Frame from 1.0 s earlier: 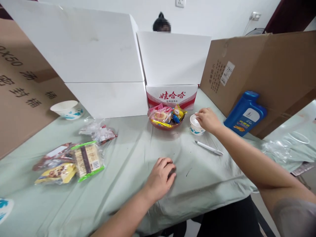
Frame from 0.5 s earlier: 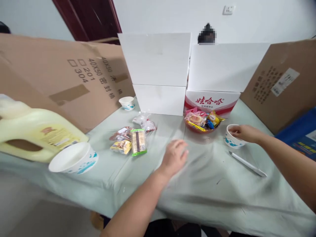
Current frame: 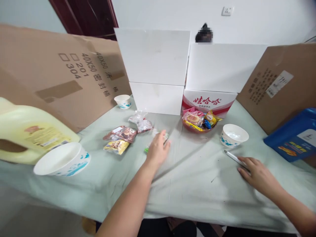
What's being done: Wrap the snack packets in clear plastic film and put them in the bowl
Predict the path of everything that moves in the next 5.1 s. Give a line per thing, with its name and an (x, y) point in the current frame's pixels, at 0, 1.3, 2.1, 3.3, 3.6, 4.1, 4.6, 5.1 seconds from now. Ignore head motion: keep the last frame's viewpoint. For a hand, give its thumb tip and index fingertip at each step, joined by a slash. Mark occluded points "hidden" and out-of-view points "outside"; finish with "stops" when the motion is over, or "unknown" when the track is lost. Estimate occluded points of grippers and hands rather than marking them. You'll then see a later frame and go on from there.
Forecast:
green-edged snack packet: (155, 141) (199, 165) (199, 165) (200, 150) (203, 145) (207, 111) (205, 113) (205, 113)
clear plastic film sheet: hidden (201, 162) (198, 162) (198, 183) (200, 181) (209, 171) (193, 173) (206, 171)
white pen-shaped tool: (239, 161) (216, 167) (272, 176) stops
left hand: (166, 140)/(164, 132) (190, 161)/(190, 145) (187, 159)/(189, 155) (186, 181)/(188, 155) (187, 182)/(188, 160) (186, 182)/(188, 161) (186, 179)/(186, 156) (192, 192)/(191, 182)
right hand: (239, 165)/(238, 159) (225, 174)/(213, 166) (214, 168)/(210, 160) (205, 155)/(204, 149) (208, 148)/(207, 144) (209, 105)/(209, 102) (207, 176)/(200, 158) (248, 208)/(239, 194)

